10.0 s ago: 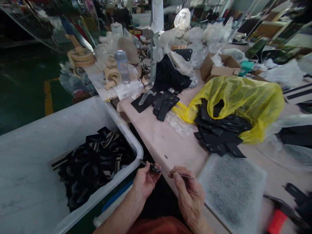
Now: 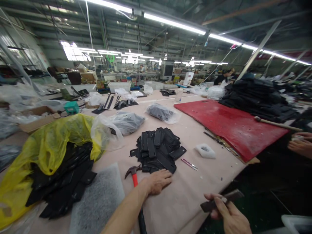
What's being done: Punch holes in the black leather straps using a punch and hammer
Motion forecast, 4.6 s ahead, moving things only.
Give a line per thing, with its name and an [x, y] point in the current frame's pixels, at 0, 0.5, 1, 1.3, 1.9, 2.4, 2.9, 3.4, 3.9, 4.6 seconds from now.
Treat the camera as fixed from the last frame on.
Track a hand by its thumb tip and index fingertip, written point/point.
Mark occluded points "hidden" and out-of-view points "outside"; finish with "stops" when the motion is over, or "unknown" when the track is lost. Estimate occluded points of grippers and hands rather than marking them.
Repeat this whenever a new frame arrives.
metal hole punch: [222, 201] outside outside outside outside outside outside outside outside [49, 220]
black leather strap: hidden hidden [82, 182] [82, 182] [82, 182] [82, 182] [82, 182] [83, 179] [93, 190] [96, 227]
left hand: [166, 189]/[174, 186] [157, 216]/[162, 215] unknown

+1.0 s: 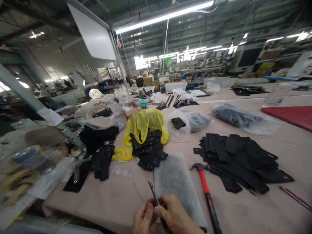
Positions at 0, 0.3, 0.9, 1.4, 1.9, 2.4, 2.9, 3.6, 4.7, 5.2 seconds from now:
metal hole punch: [157, 200] [148, 208] [140, 200] [146, 200] [147, 196] [158, 181] [159, 183] [149, 165] [156, 179] hidden
black leather strap: [159, 153] [159, 153] [159, 153] [159, 153] [159, 153] [160, 152] [166, 162] [171, 188] [174, 198] [170, 190]
right hand: [159, 207]/[159, 211] [151, 225]/[146, 218] [153, 223]/[150, 215] [159, 219]/[157, 213] [158, 211]/[158, 211] [168, 156]/[169, 156] [174, 167]/[174, 166] [180, 201]/[178, 190] [177, 177]/[175, 170] unknown

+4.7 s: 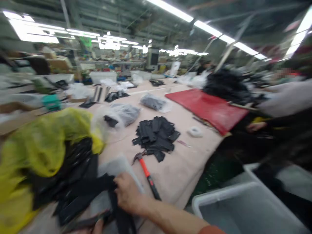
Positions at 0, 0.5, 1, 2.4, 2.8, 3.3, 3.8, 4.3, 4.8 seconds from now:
metal hole punch: [88, 223] hidden hidden [96, 197] [99, 196] [106, 189] [104, 192] [108, 191] [108, 192]
red and black claw hammer: [148, 176] [148, 176] [148, 176] [148, 176] [148, 176] [148, 176] [150, 180] [157, 176] [142, 171]
black leather strap: [122, 215] [116, 209] [111, 203] hidden [113, 208] [114, 211] [118, 220] stops

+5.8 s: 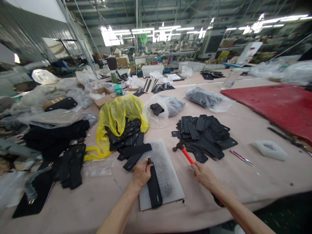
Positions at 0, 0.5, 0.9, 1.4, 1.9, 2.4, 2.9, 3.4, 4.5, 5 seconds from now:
metal hole punch: [149, 162] [138, 152] [140, 160] [138, 166] [139, 174] [141, 175] [148, 175] [151, 172] stops
red and black claw hammer: [196, 169] [193, 171] [193, 171] [193, 171] [193, 171] [193, 171] [193, 171] [196, 176] [202, 181] [197, 177]
black leather strap: [154, 186] [153, 183] [147, 175] [148, 174] [148, 168] [148, 166] stops
left hand: [150, 164]/[151, 164] [144, 156]/[145, 156] [145, 164]/[146, 162] [144, 169]/[146, 168] [146, 177]/[148, 175] [148, 176]/[150, 173] [151, 177]/[154, 174] [151, 178]/[153, 177] stops
right hand: [192, 164]/[192, 167] [153, 210]/[152, 183] [147, 195]/[147, 171] [152, 185]/[150, 168] [154, 184]/[152, 166] [154, 182]/[153, 165] [158, 178]/[157, 165] [190, 175]/[192, 175] [201, 182]/[200, 188] [193, 175]/[193, 177]

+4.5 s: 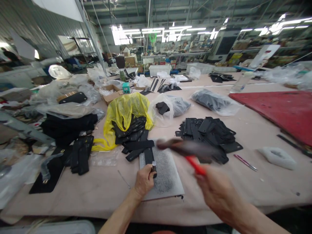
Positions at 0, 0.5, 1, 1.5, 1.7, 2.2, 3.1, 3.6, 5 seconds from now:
metal hole punch: [154, 166] [152, 166] [135, 162] [131, 168] [132, 165] [141, 163] [140, 162] [133, 167] [144, 150]
red and black claw hammer: [202, 172] [197, 174] [196, 180] stops
black leather strap: [150, 159] [150, 159] [150, 162] [149, 160] [151, 158] [194, 132] [197, 137] stops
black leather strap: [139, 145] [139, 145] [139, 145] [139, 145] [139, 145] [139, 145] [155, 149] [155, 168] [149, 172]
left hand: [152, 172]/[154, 172] [152, 171]/[154, 170] [144, 165]/[145, 164] [138, 166]/[139, 167] [139, 166]/[140, 166] [145, 165]/[147, 164] [144, 165]/[146, 164] [139, 168]/[140, 169] [148, 153]/[151, 152]
right hand: [201, 173]/[200, 180] [194, 172]/[194, 174] [158, 175]/[154, 167] [149, 169]/[154, 162] [155, 169]/[156, 163] [184, 140]/[187, 134] [164, 148]/[165, 151] [159, 151]/[153, 154] [151, 181]/[151, 163]

